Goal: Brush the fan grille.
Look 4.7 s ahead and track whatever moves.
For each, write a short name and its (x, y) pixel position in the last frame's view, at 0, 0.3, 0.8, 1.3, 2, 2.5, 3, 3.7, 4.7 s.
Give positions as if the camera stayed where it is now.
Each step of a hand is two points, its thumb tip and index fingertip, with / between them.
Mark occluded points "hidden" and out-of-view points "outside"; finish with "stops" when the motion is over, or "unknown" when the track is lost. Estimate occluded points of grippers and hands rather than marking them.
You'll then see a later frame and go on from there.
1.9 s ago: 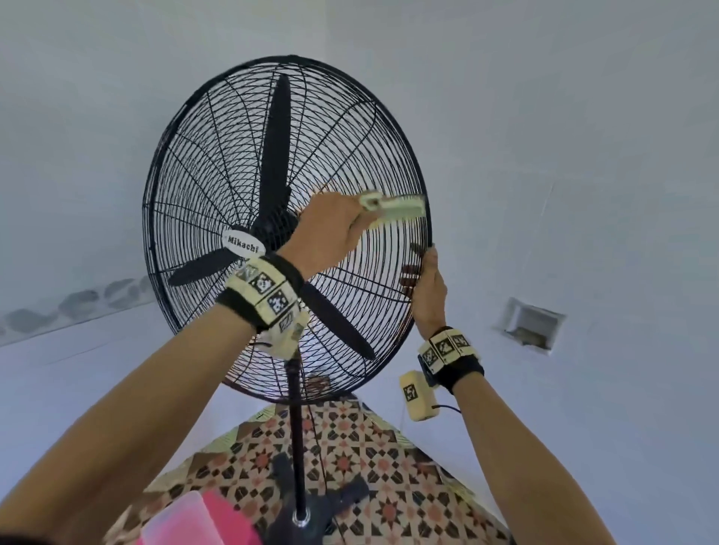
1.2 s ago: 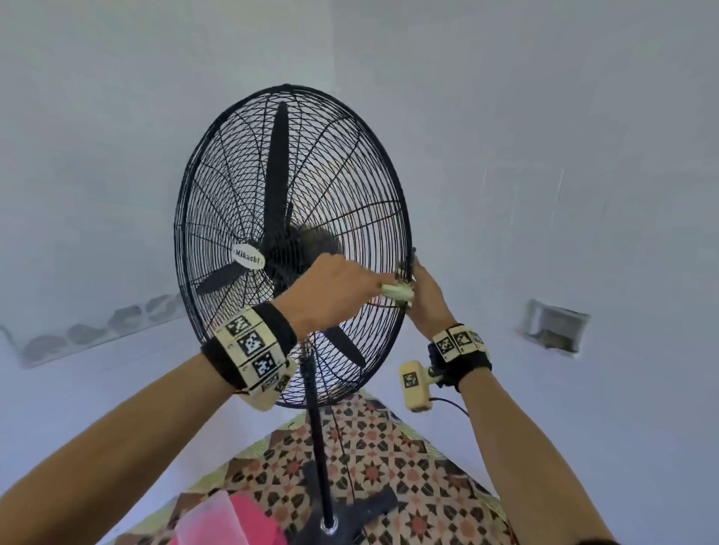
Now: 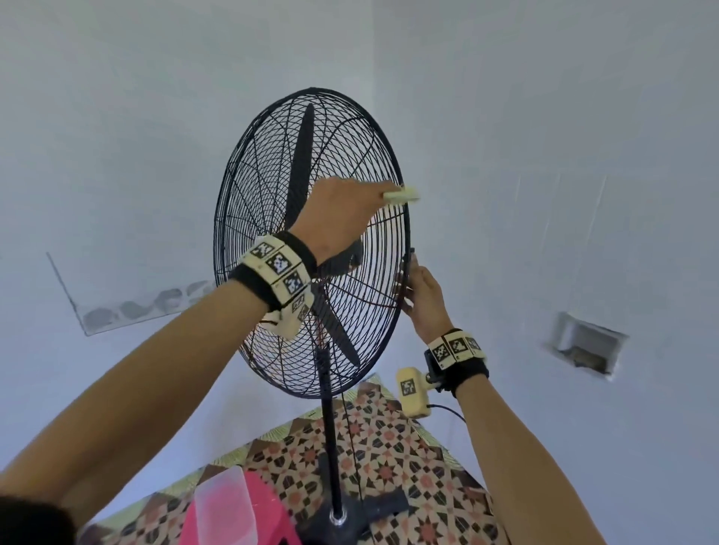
pale green brush with yellow bristles: (400, 196) (404, 238) (402, 279) (410, 258) (469, 205) (457, 187) (460, 179) (441, 182) (398, 203)
left hand: (371, 206)/(393, 192) (381, 233)/(402, 218) (394, 274)/(394, 267) (342, 229)/(369, 207) (351, 226)/(361, 185) (348, 230)/(355, 189) stops
right hand: (411, 258)/(401, 276) (411, 260)/(402, 276) (417, 269)/(404, 249) (431, 259)/(434, 271) (485, 199)/(496, 206) (472, 173)/(470, 175) (476, 170)/(484, 175) (456, 179)/(466, 175) (415, 200)/(421, 202)

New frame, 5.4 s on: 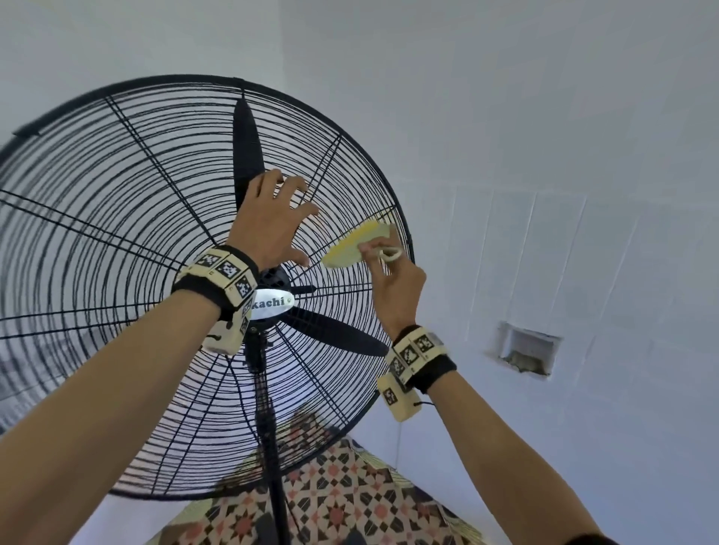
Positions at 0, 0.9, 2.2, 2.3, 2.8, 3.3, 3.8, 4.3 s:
pale green brush with yellow bristles: (356, 245) (355, 248) (339, 247) (308, 270) (287, 296) (304, 264) (286, 263) (280, 270)
black pedestal fan: (245, 294) (238, 292) (237, 292) (237, 290) (236, 289) (239, 290) (236, 291) (229, 288)
left hand: (307, 267)/(308, 212) (261, 256)/(246, 193) (274, 255)/(248, 194) (274, 255)/(248, 194) (274, 255)/(248, 194) (275, 254)/(250, 193) (271, 255)/(249, 195) (254, 256)/(229, 191)
right hand: (366, 246)/(369, 248) (368, 239)/(384, 227) (344, 252)/(345, 252) (317, 279)/(317, 280) (303, 301)/(303, 298) (311, 277)/(313, 273) (292, 282)/(298, 280) (278, 275)/(286, 269)

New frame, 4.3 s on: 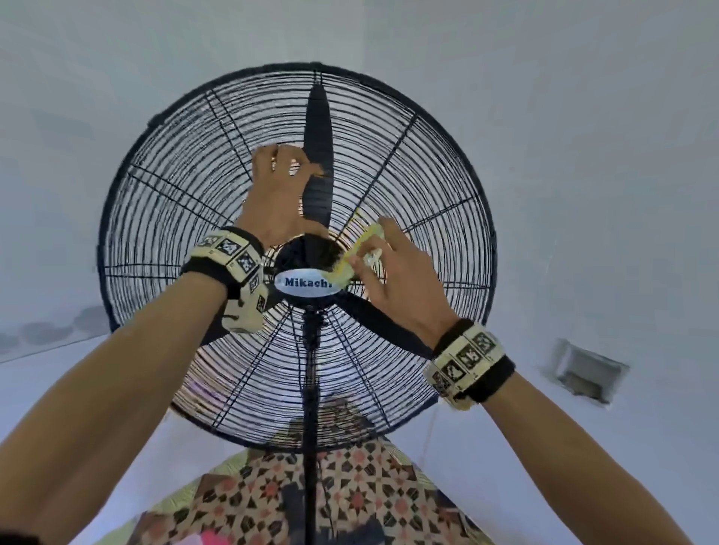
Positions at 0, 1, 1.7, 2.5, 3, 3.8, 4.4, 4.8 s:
pale green brush with yellow bristles: (356, 253) (375, 241) (410, 220) (419, 230) (421, 181) (449, 215) (452, 131) (472, 176)
black pedestal fan: (302, 265) (304, 268) (315, 274) (315, 276) (312, 276) (319, 276) stops
left hand: (329, 238)/(313, 174) (330, 237)/(313, 175) (381, 171)/(369, 128) (379, 173)/(368, 132) (380, 172)/(369, 131) (382, 175)/(370, 135) (399, 160)/(376, 139) (400, 142)/(405, 99)
right hand: (355, 258)/(362, 253) (372, 241)/(379, 237) (409, 222)/(410, 217) (415, 211)/(419, 211) (417, 176)/(422, 182) (454, 194)/(458, 214) (461, 128)/(455, 121) (478, 162)/(501, 138)

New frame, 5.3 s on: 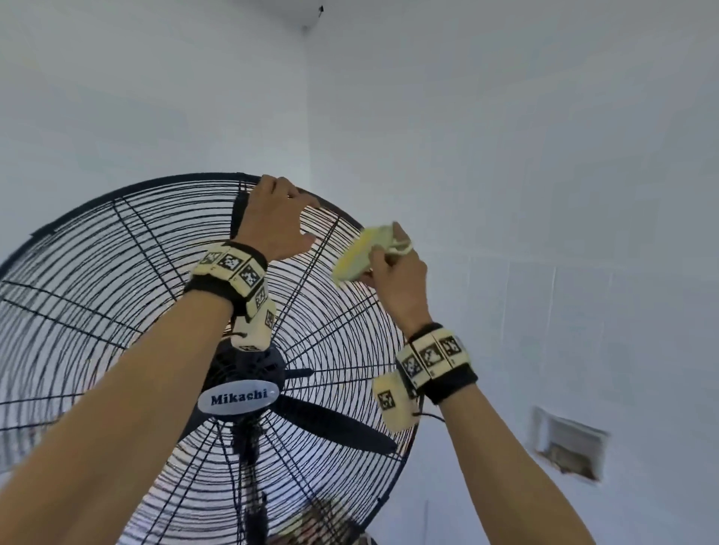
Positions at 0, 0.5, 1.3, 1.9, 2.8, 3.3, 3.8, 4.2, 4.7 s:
pale green brush with yellow bristles: (364, 253) (405, 261) (352, 210) (374, 204) (356, 202) (339, 201) (350, 201) (353, 191) (347, 214)
left hand: (312, 234)/(312, 201) (314, 232)/(308, 204) (316, 233)/(309, 204) (316, 231)/(309, 201) (317, 232)/(310, 200) (316, 232)/(309, 201) (255, 259)/(233, 202) (245, 273)/(215, 207) (252, 274)/(219, 209)
right hand: (372, 246)/(388, 225) (424, 239)/(432, 238) (365, 191)/(372, 192) (390, 185)/(395, 180) (379, 175)/(379, 182) (355, 161)/(359, 166) (367, 175)/(364, 185) (373, 175)/(368, 178) (367, 210)/(374, 193)

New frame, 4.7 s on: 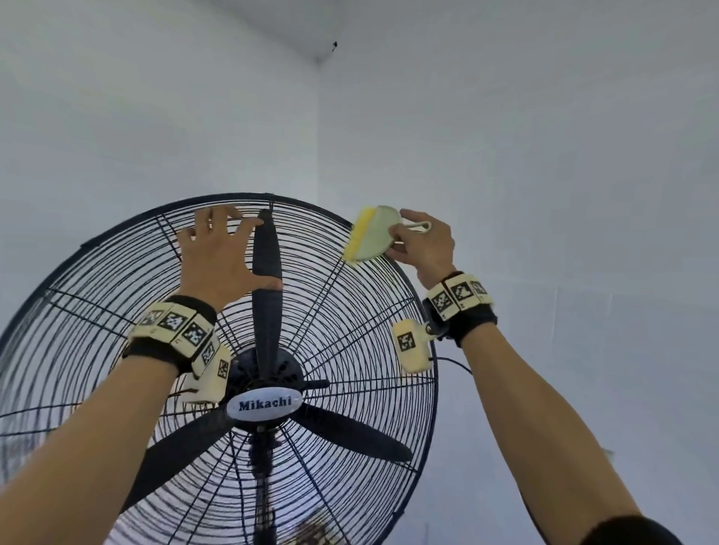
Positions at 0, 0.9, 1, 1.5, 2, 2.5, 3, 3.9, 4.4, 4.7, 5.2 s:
pale green brush with yellow bristles: (374, 234) (364, 265) (360, 276) (367, 259) (339, 296) (324, 332) (340, 303) (332, 328) (285, 385) (311, 329) (320, 318)
black pedestal fan: (256, 391) (255, 392) (255, 392) (251, 394) (248, 392) (246, 392) (249, 395) (246, 393) stops
right hand: (393, 231)/(399, 216) (381, 276)/(392, 256) (383, 280)/(393, 259) (385, 273)/(399, 253) (359, 305)/(373, 282) (349, 331)/(361, 304) (363, 314)/(378, 291) (346, 337)/(362, 311) (298, 393)/(314, 357) (326, 333)/(345, 306) (334, 332)/(351, 306)

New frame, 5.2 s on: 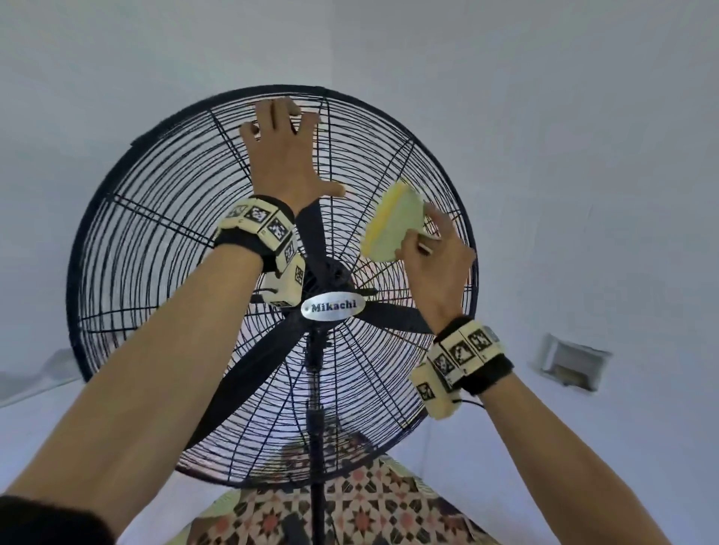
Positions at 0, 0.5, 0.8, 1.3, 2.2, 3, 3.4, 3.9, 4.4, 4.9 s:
pale green brush with yellow bristles: (394, 222) (352, 265) (353, 258) (382, 245) (372, 217) (391, 212) (396, 197) (370, 183) (365, 155) (398, 167)
left hand: (346, 192)/(311, 126) (335, 189)/(305, 123) (334, 190)/(306, 125) (330, 189)/(305, 124) (325, 191)/(305, 124) (320, 190)/(303, 121) stops
right hand: (410, 235)/(424, 210) (379, 264)/(381, 239) (380, 258)/(381, 235) (398, 236)/(402, 214) (395, 210)/(403, 184) (405, 209)/(412, 173) (410, 190)/(417, 155) (389, 175)/(396, 140) (395, 155)/(404, 121) (421, 158)/(425, 110)

